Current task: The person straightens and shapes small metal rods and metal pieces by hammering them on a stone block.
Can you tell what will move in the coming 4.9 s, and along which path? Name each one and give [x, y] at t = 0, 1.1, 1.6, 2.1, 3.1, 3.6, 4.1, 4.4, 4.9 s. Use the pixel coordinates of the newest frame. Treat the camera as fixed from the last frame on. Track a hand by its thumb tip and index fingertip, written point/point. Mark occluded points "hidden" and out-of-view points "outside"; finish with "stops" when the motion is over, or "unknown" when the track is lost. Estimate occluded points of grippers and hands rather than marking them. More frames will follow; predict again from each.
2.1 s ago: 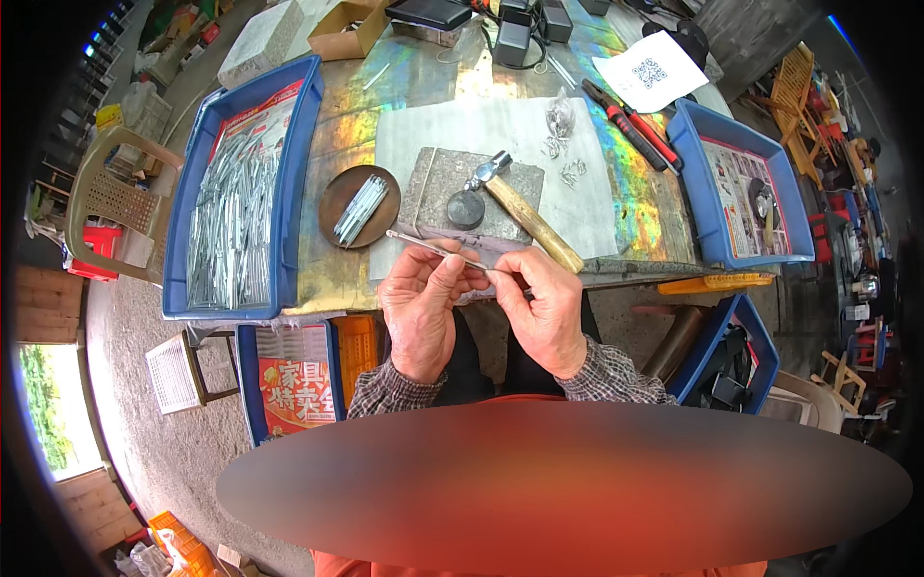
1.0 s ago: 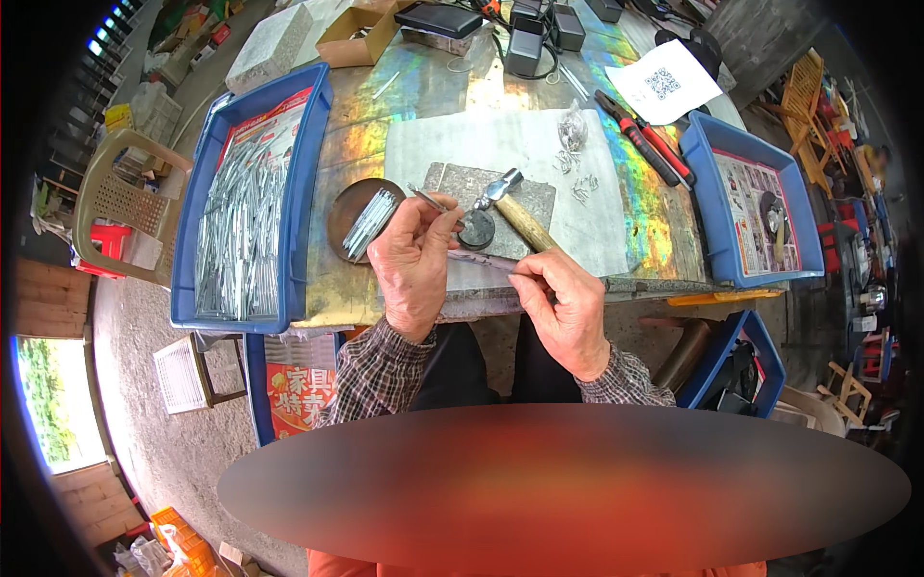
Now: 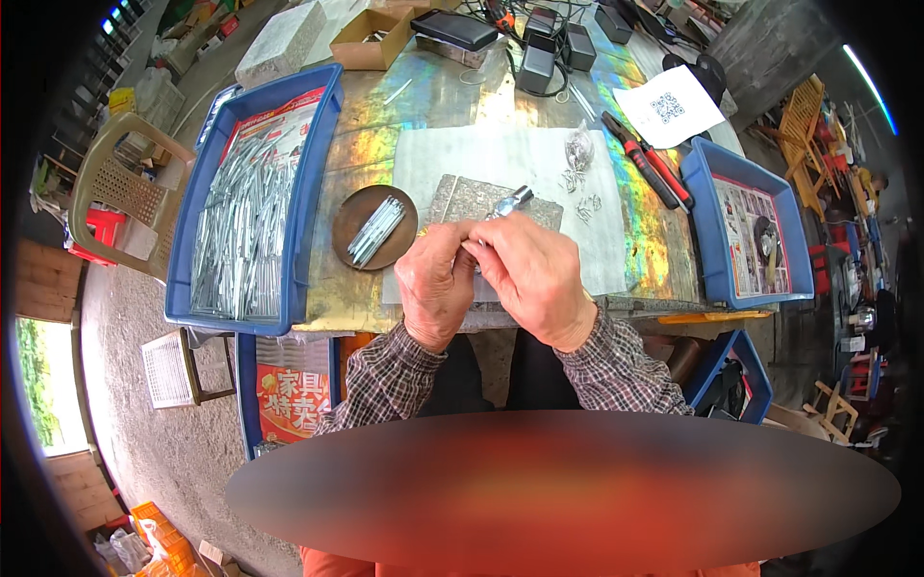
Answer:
ball-peen hammer with wooden handle: [510, 206] [557, 232] [535, 246] [561, 248] [536, 232] [535, 236] stops
thin silver metal rod: [476, 245] [494, 250] [495, 253] [497, 251] [405, 262] [436, 279] [487, 301] [491, 322] hidden
left hand: [471, 239]/[475, 225] [477, 237]/[477, 225] [479, 237]/[478, 227] [481, 236]/[481, 226] [418, 248]/[423, 243] [446, 267]/[446, 258] [485, 319]/[483, 286] [484, 323]/[487, 304] [374, 263]/[373, 252]
right hand: [473, 249]/[474, 234] [577, 279]/[586, 251] [564, 295]/[572, 268] [587, 306]/[599, 274] [557, 273]/[565, 241] [555, 279]/[562, 240] [487, 334]/[488, 312] [496, 315]/[496, 309] [513, 311]/[506, 290]

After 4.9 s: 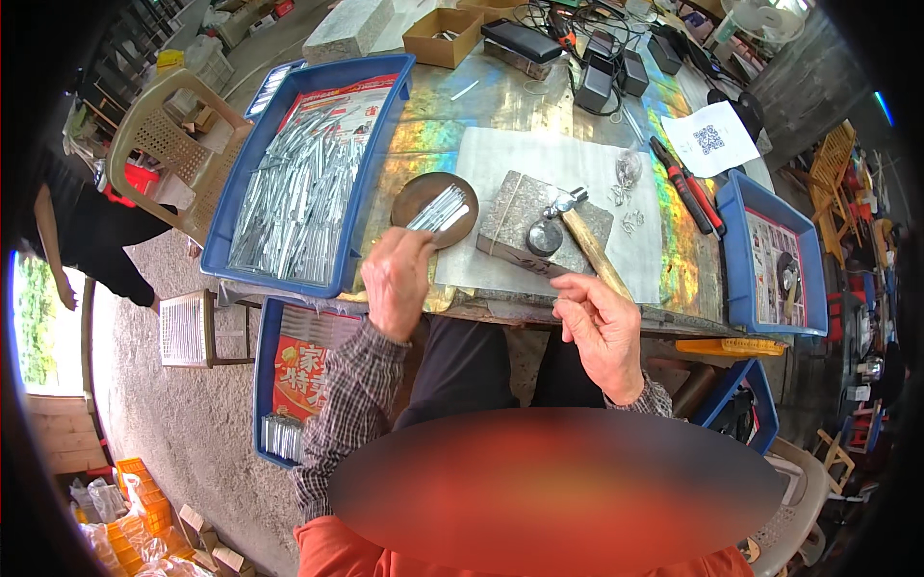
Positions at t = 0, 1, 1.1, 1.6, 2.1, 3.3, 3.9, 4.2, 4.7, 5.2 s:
thin silver metal rod: hidden hidden hidden hidden [305, 213] [482, 208] [470, 203] [490, 216] [480, 210] [522, 249]
left hand: [426, 245]/[428, 235] [301, 238]/[295, 239] [310, 256]/[296, 256] [315, 251]/[304, 248] [309, 220]/[307, 210] [491, 224]/[487, 213] [487, 220]/[486, 213] [495, 222]/[494, 213] [502, 226]/[499, 211] [536, 263]/[538, 249]
right hand: [559, 303]/[555, 283] [560, 305]/[552, 298] [558, 305]/[551, 299] [566, 308]/[559, 302] [643, 257]/[644, 252] [634, 246]/[635, 240] [633, 251]/[637, 245] [632, 253]/[635, 243] [639, 256]/[637, 246] [575, 296]/[579, 280]

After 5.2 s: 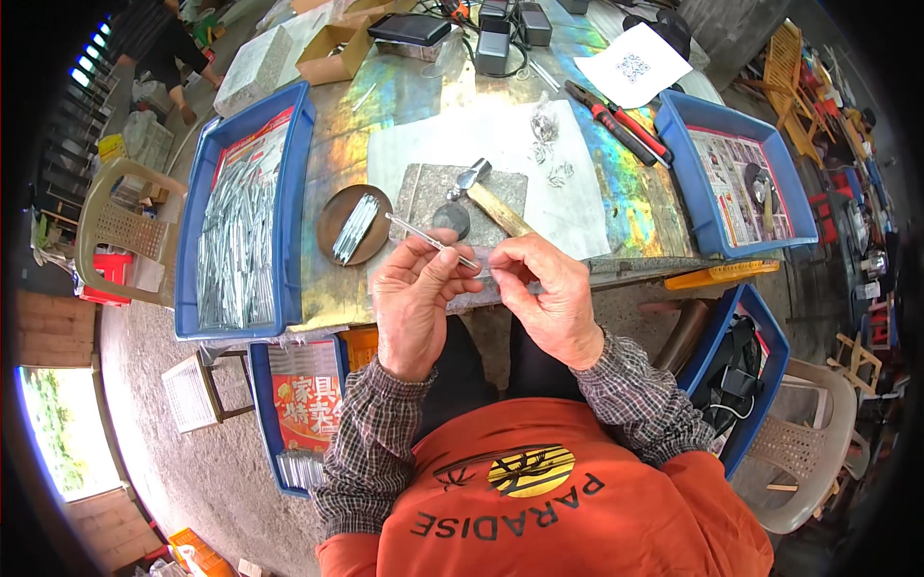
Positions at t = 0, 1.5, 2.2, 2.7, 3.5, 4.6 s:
thin silver metal rod: [432, 241] [414, 237] [414, 201] [437, 208] [451, 226] [463, 231]
left hand: [448, 250]/[450, 236] [429, 242]/[429, 231] [433, 212]/[431, 202] [441, 219]/[440, 206] [438, 226]/[444, 202] [444, 218]/[440, 206]
right hand: [501, 273]/[495, 256] [488, 269]/[492, 264] [503, 263]/[509, 256] [497, 242]/[499, 224] [461, 255]/[458, 243] [545, 267]/[550, 238]

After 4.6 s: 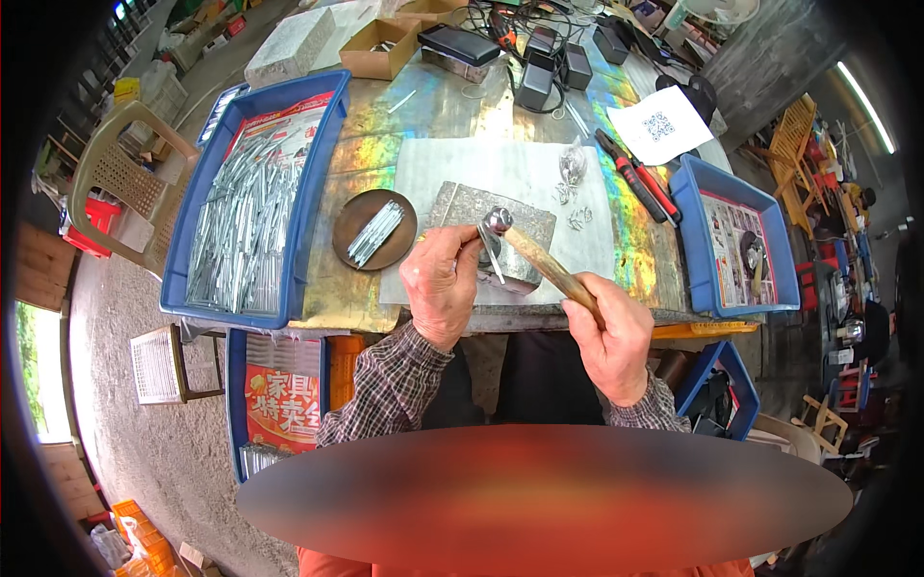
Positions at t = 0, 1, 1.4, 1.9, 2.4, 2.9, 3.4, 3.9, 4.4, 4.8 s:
ball-peen hammer with wooden handle: [540, 258] [557, 249] [538, 241] [523, 241] [530, 249] stops
thin silver metal rod: [491, 255] [482, 251] [420, 253] [458, 288] [465, 314] [404, 244] hidden hidden hidden hidden
left hand: [474, 240]/[473, 227] [467, 235]/[467, 225] [433, 240]/[437, 234] [457, 282]/[458, 267] [470, 322]/[473, 300] [384, 273]/[384, 260] [364, 248]/[364, 246] [231, 273]/[232, 271] [250, 282]/[236, 271] [231, 282]/[228, 278]
right hand: [569, 304]/[578, 278] [582, 301]/[589, 281] [560, 279]/[570, 253] [528, 302]/[537, 262] [473, 324]/[478, 309] [495, 307]/[497, 284] [509, 315]/[505, 309] [513, 309]/[511, 303] [516, 314]/[512, 309] [573, 276]/[573, 272]

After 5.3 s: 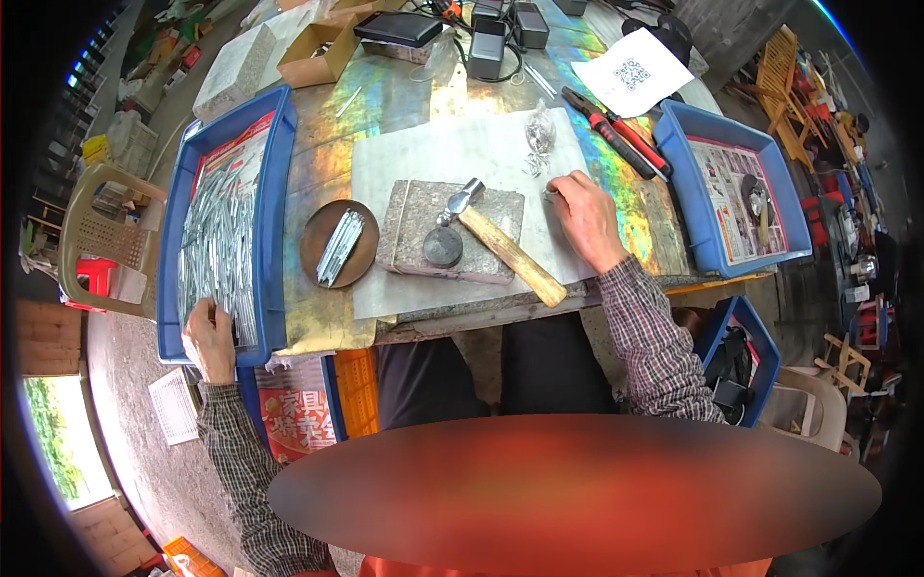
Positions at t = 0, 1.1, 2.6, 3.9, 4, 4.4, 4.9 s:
thin silver metal rod: hidden [394, 237] [377, 232] [419, 280] [417, 280] [400, 265] [398, 219]
left hand: [217, 307]/[213, 308] [405, 249]/[401, 250] [399, 247]/[387, 233] [438, 287]/[436, 275] [437, 288]/[434, 276] [419, 270]/[417, 258] [423, 232]/[420, 222]
right hand: [560, 196]/[554, 187] [562, 184]/[564, 180] [579, 223]/[579, 218] [485, 299]/[487, 300] [481, 297]/[483, 298] [492, 288]/[498, 280] [524, 273]/[528, 268]

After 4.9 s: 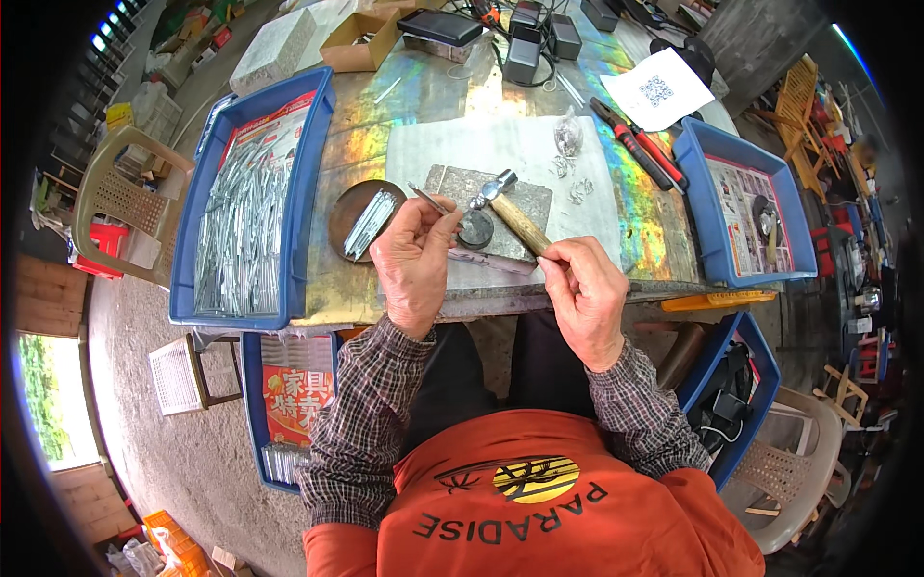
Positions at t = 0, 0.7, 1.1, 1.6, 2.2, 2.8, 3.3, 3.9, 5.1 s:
ball-peen hammer with wooden handle: [520, 225] [520, 225] [520, 225] [520, 225] [552, 225] [628, 236] [553, 227] [526, 218] [525, 227]
thin silver metal rod: [432, 201] [465, 211] [465, 231] [475, 232] [484, 237] [483, 239] [456, 221] [409, 242] hidden
left hand: [454, 215]/[452, 206] [464, 226]/[461, 209] [461, 229]/[462, 209] [461, 225]/[462, 207] [468, 225]/[465, 216] [466, 227]/[462, 218] [450, 210]/[448, 203] [423, 231]/[425, 225] [373, 255]/[372, 243]
right hand: [547, 262]/[553, 257] [495, 227]/[492, 193] [467, 237]/[466, 218] [492, 264]/[490, 239] [576, 269]/[586, 244] [611, 306]/[627, 266] [576, 275]/[584, 253] [554, 264]/[560, 231] [490, 297]/[486, 269]

